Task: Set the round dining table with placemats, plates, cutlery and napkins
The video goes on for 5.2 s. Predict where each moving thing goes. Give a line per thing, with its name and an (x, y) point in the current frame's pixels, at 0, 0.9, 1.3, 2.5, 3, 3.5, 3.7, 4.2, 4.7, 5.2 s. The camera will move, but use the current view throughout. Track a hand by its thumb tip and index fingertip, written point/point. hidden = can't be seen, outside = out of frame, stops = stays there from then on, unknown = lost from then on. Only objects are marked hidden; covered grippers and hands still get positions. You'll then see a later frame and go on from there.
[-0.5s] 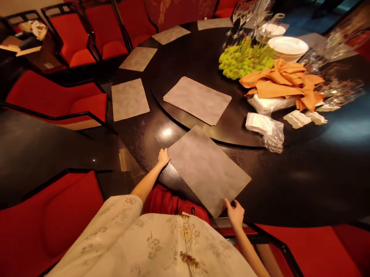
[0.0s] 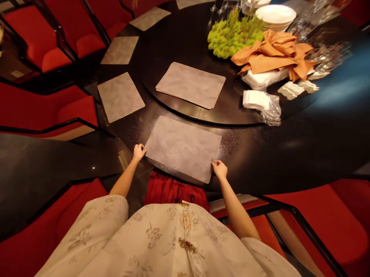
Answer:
grey rectangular placemat: (183, 148) (177, 150) (178, 151) hidden (183, 156) stops
grey rectangular placemat: (191, 84) (191, 84) (191, 84) (209, 85) (208, 84) (262, 171) (280, 188) (272, 180) (294, 167) (299, 159)
left hand: (146, 151)/(145, 148) (139, 156)/(144, 149) (152, 162)/(157, 150) unknown
right hand: (213, 163)/(214, 163) (206, 185)/(205, 187) (213, 167)/(213, 167) (222, 112)/(220, 109) (214, 104)/(212, 105) (303, 165)/(297, 164) (328, 183)/(323, 183) (315, 174)/(313, 170) (314, 152)/(318, 156) (329, 155)/(327, 154)

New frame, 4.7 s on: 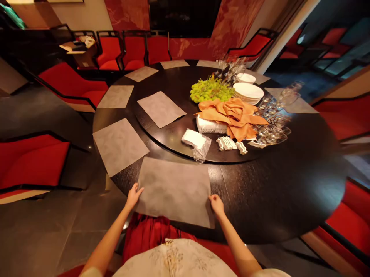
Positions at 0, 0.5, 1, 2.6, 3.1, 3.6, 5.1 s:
grey rectangular placemat: (175, 190) (191, 192) (192, 198) (199, 205) (202, 207) stops
grey rectangular placemat: (161, 109) (161, 109) (161, 109) (161, 109) (161, 109) (161, 109) (251, 187)
dark round lazy Susan: (208, 104) (208, 104) (208, 104) (208, 104) (212, 106) (212, 106) (238, 109)
left hand: (143, 189)/(142, 186) (150, 206)/(153, 189) (150, 216)/(154, 200) (149, 219)/(151, 202) (181, 185)/(175, 177) (184, 149)/(180, 144) (316, 236)/(295, 214)
right hand: (211, 196)/(212, 201) (227, 210)/(228, 210) (231, 221)/(232, 218) (231, 176)/(230, 179) (229, 161)/(229, 167) (247, 161)/(248, 165) (311, 191)/(310, 187)

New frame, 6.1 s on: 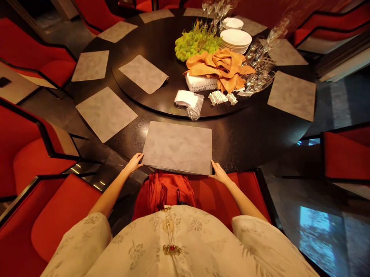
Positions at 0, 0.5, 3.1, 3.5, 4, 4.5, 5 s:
grey rectangular placemat: (178, 148) (177, 148) (173, 155) stops
grey rectangular placemat: (143, 74) (143, 74) (254, 149) (255, 151) (253, 145) (254, 141) (257, 143)
left hand: (141, 165)/(145, 155) (142, 165)/(145, 155) (188, 165)/(184, 157) (237, 179)/(226, 168) (251, 180)/(242, 165) (244, 176)/(239, 164) (244, 176)/(237, 167)
right hand: (208, 176)/(209, 160) (208, 177)/(209, 159) (298, 115)/(293, 115) (297, 129)/(288, 127) (275, 128)/(273, 129) (282, 133)/(281, 127) (301, 150)/(289, 140)

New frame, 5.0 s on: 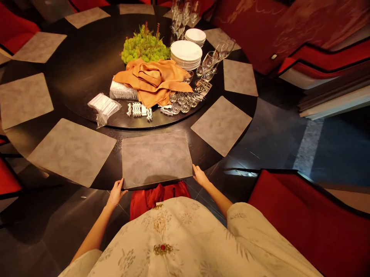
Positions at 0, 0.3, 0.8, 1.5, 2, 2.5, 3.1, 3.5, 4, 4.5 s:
grey rectangular placemat: (221, 125) (221, 125) (221, 125) (221, 125) (219, 127) (219, 125) (221, 123) (221, 122) (227, 119) (227, 119)
right hand: (195, 176)/(192, 164) (195, 175)/(191, 163) (204, 152)/(207, 148) (209, 144)/(209, 144) (207, 146)/(207, 145) (211, 154)/(218, 149) (213, 144)/(220, 142) (218, 148)/(229, 150) (190, 169)/(194, 160) (190, 173)/(189, 162)

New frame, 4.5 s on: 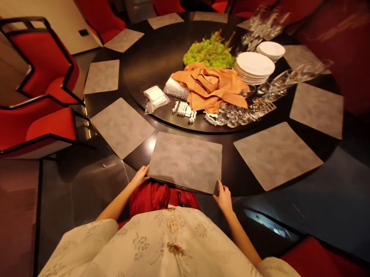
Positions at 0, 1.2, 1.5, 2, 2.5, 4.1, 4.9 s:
grey rectangular placemat: (124, 40) (124, 40) (124, 40) (124, 40) (124, 40) (136, 48) (142, 52)
grey rectangular placemat: (102, 76) (102, 76) (102, 76) (108, 75) (111, 74) (111, 67) (111, 67)
grey rectangular placemat: (122, 127) (123, 121) (125, 121) (131, 124) stops
grey rectangular placemat: (186, 162) (198, 162) stops
left hand: (150, 177)/(151, 165) (95, 116)/(101, 109) (95, 116)/(101, 109) (91, 74)/(97, 70) (97, 65)/(104, 60) (106, 1)/(111, 2) (137, 26)/(142, 26)
right hand: (214, 192)/(217, 180) (133, 134)/(140, 134) (132, 131)/(140, 132) (104, 95)/(110, 96) (105, 86)/(110, 89) (120, 46)/(122, 50) (123, 44)/(125, 47)

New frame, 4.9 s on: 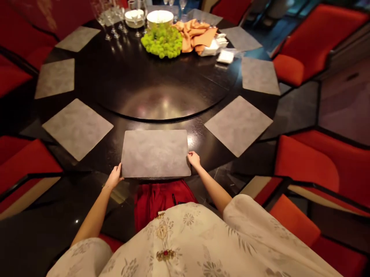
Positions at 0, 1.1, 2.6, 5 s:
grey rectangular placemat: (156, 153) (164, 157) stops
grey rectangular placemat: (239, 125) hidden (261, 120) (261, 120)
grey rectangular placemat: (260, 75) (260, 75) (273, 77) (304, 50)
left hand: (123, 177)/(122, 164) (233, 167)/(225, 154) (281, 112)/(273, 108) unknown

